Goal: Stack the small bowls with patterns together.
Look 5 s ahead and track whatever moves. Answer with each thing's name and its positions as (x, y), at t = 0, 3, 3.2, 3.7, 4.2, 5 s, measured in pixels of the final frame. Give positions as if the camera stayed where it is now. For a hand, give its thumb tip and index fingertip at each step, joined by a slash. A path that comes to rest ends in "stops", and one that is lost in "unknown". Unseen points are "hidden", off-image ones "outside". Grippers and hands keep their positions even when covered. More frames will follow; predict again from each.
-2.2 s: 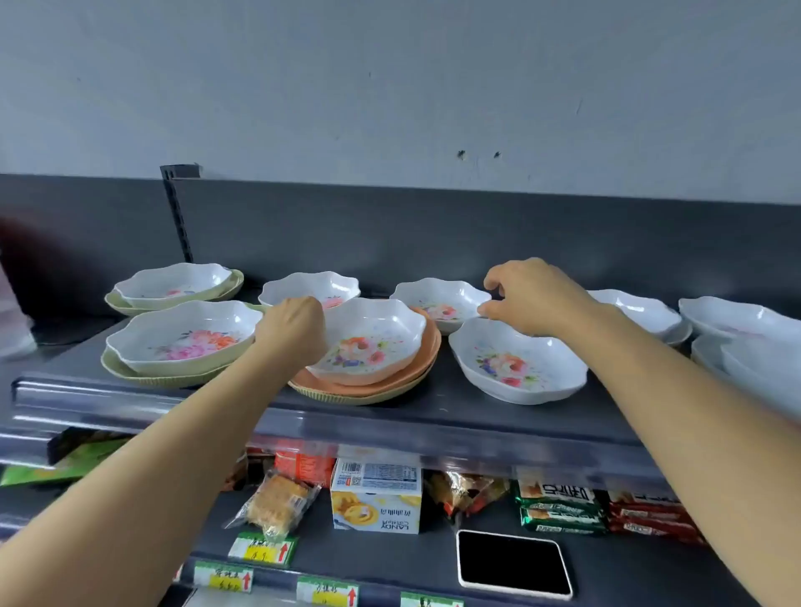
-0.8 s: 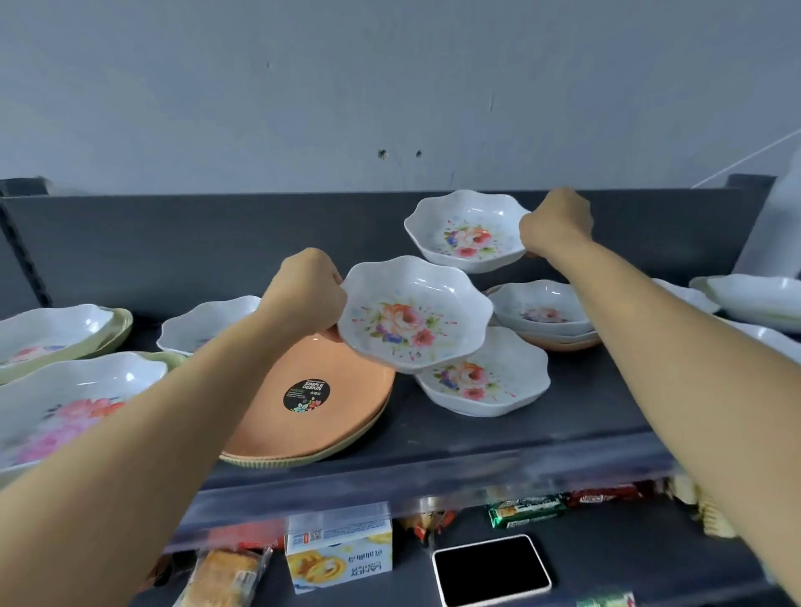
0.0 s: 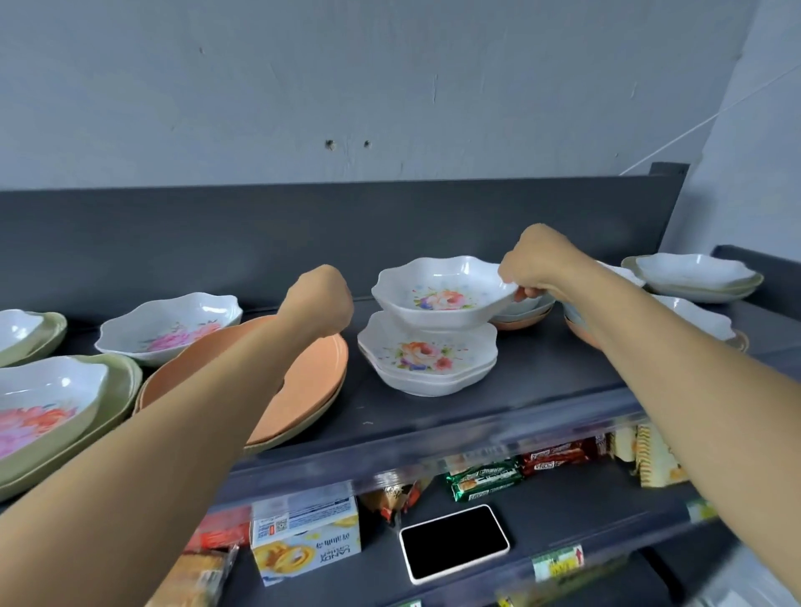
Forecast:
white floral bowl: (695, 319) (429, 326) (428, 340) hidden hidden hidden
white floral bowl: (528, 305) (488, 258) (447, 286) (433, 318) stops
left hand: (329, 302)/(339, 310) (354, 317)/(361, 316) (343, 311)/(354, 317) (371, 273)/(388, 284) (538, 241)/(543, 248) (552, 272)/(554, 267)
right hand: (520, 271)/(514, 282) (569, 245)/(562, 258) (527, 267)/(520, 281) (507, 294)/(510, 308) (665, 264)/(677, 267) (740, 268)/(750, 267)

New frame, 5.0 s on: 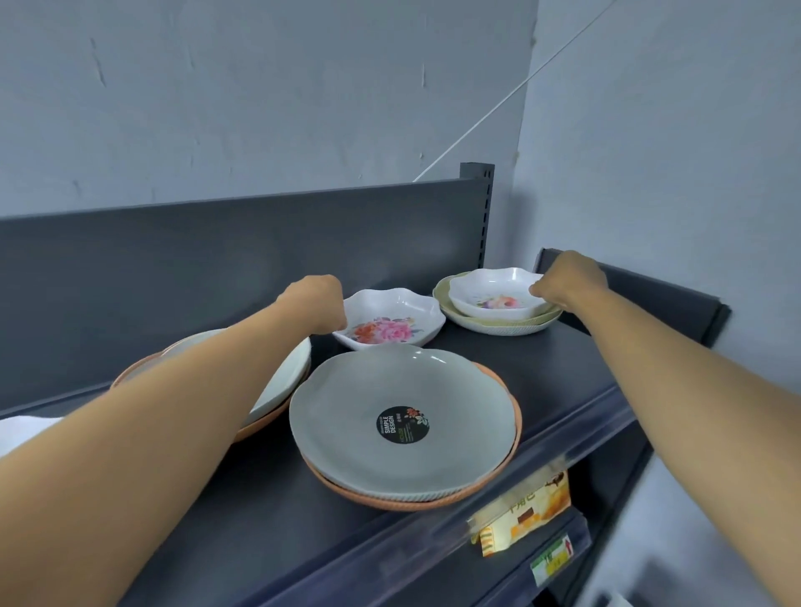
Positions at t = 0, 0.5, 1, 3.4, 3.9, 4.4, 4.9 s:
white bowl with pink flowers: (388, 320) (387, 318) (380, 280) hidden hidden hidden hidden
white floral bowl: (499, 294) (499, 293) (500, 283) outside stops
left hand: (330, 319)/(321, 318) (315, 307)/(324, 314) (306, 278)/(306, 285) unknown
right hand: (544, 288)/(552, 286) (553, 294)/(554, 288) (553, 274)/(557, 267) outside unknown

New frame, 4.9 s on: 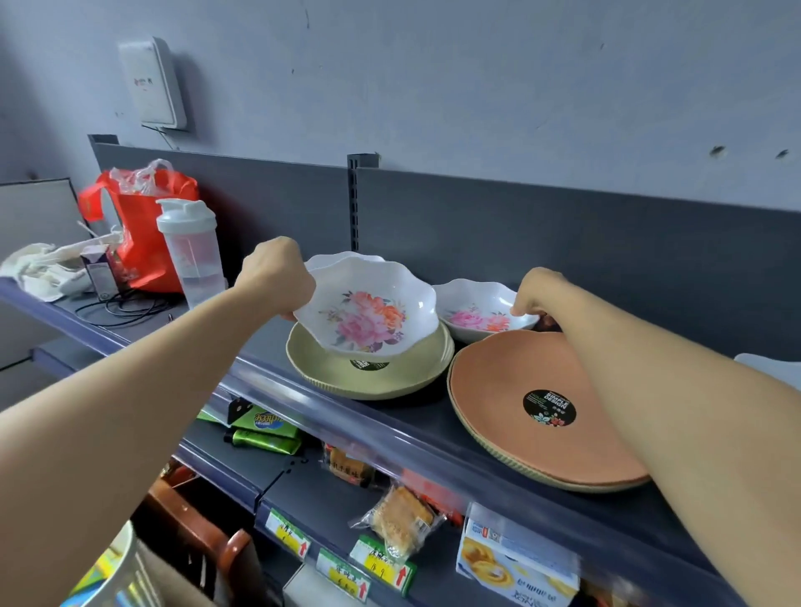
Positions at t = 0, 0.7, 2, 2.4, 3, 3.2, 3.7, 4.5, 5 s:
white bowl with pink flowers: (367, 309) (371, 281) (709, 331) outside outside outside stops
white bowl with pink flowers: (483, 312) (504, 251) outside outside hidden hidden hidden hidden hidden
white floral bowl: (340, 259) (340, 259) (340, 259) (340, 259) (340, 259) (340, 259) (340, 259) (349, 277) (348, 265)
left hand: (283, 288)/(295, 297) (279, 265)/(289, 272) (543, 278)/(557, 285) (714, 298)/(746, 317) (706, 342)/(732, 346) (755, 324)/(700, 341) (364, 253)/(353, 256) (301, 272)/(294, 266) (280, 256)/(286, 258)
right hand: (518, 303)/(533, 306) (566, 262)/(567, 256) outside outside outside outside (507, 236)/(526, 243) (394, 296)/(409, 299) (413, 317)/(412, 317)

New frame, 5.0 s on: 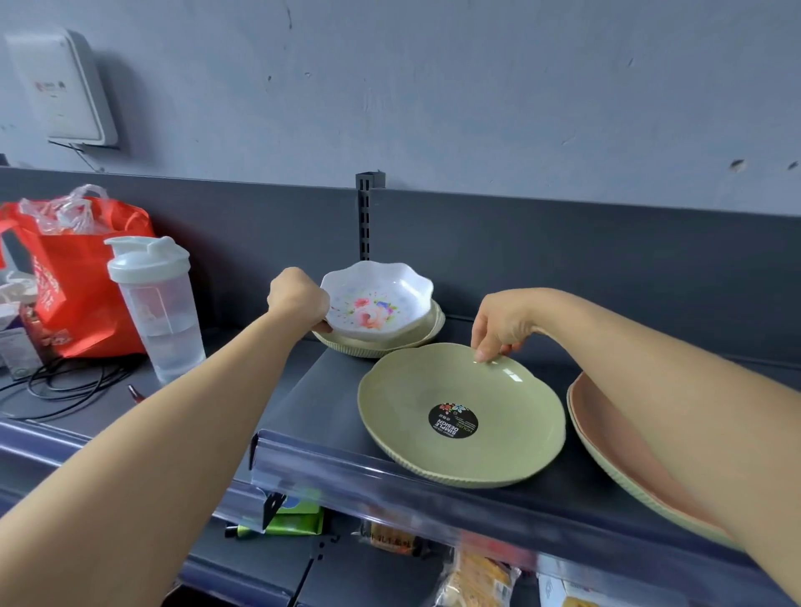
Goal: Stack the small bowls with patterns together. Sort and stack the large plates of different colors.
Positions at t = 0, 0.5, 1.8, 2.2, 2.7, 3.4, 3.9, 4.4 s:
white floral bowl: (376, 302) (342, 292) outside outside outside stops
large green plate: (461, 414) (461, 414) (461, 414) (461, 414) (461, 414) (461, 414) (462, 405) (392, 310)
left hand: (300, 300)/(313, 303) (248, 303)/(257, 299) outside outside (727, 312)/(702, 323) (385, 358)/(363, 351) (354, 351)/(346, 356) (315, 320)/(303, 335)
right hand: (476, 357)/(475, 356) (485, 355)/(480, 356) outside outside outside (518, 350)/(534, 352) (510, 354)/(511, 359) (472, 302)/(459, 295)

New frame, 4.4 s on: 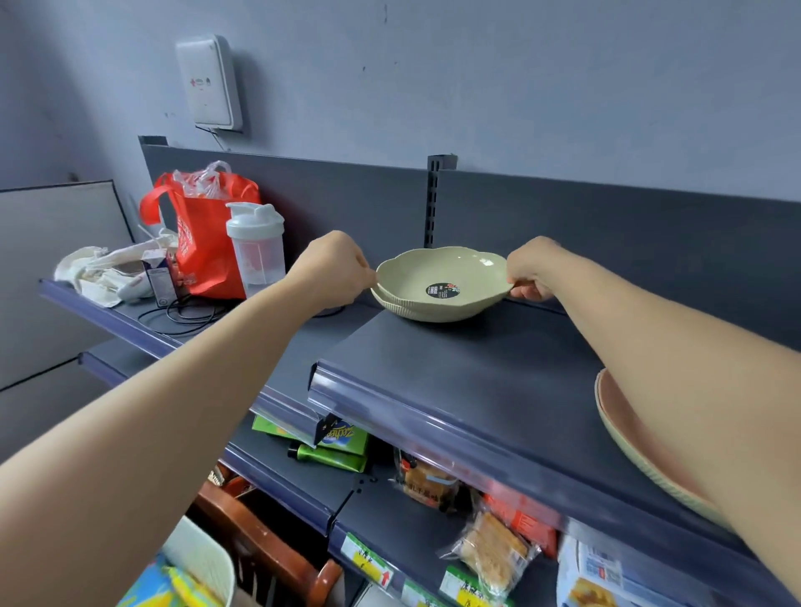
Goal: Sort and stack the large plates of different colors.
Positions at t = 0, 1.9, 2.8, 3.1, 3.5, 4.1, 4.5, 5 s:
large green plate: (443, 280) (420, 276) stops
large orange plate: (638, 432) (691, 418) outside outside outside outside outside outside
left hand: (371, 276)/(360, 288) (584, 338)/(598, 340) outside outside outside outside outside outside
right hand: (521, 282)/(511, 275) outside outside unknown

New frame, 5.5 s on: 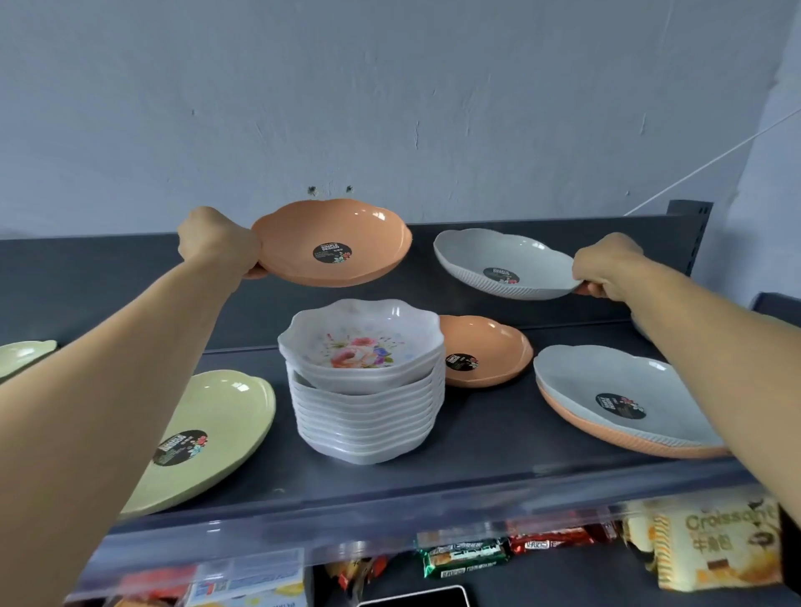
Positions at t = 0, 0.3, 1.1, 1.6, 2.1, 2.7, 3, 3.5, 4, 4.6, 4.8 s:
large orange plate: (330, 243) (252, 255) (423, 271) (451, 303) (475, 344) (478, 347) (478, 347) (478, 347) hidden hidden hidden
large grey plate: (507, 264) (437, 237) (545, 239) (559, 251) (551, 258) (549, 241) (499, 231) (282, 232) (108, 311) (105, 366) (112, 364)
left hand: (236, 250)/(237, 246) (170, 262)/(167, 259) (347, 255)/(346, 263) (388, 281)/(391, 288) (403, 317)/(396, 323) (450, 265)/(444, 271) (406, 232)/(405, 238) (149, 228)/(160, 232) outside outside outside
right hand: (585, 273)/(580, 275) (520, 252)/(516, 248) (644, 268)/(635, 260) (656, 287)/(645, 281) (650, 292)/(639, 285) (631, 260)/(627, 259) (573, 244)/(573, 241) (387, 232)/(383, 227) (222, 291)/(211, 295) (202, 344)/(195, 345) (206, 347)/(201, 346)

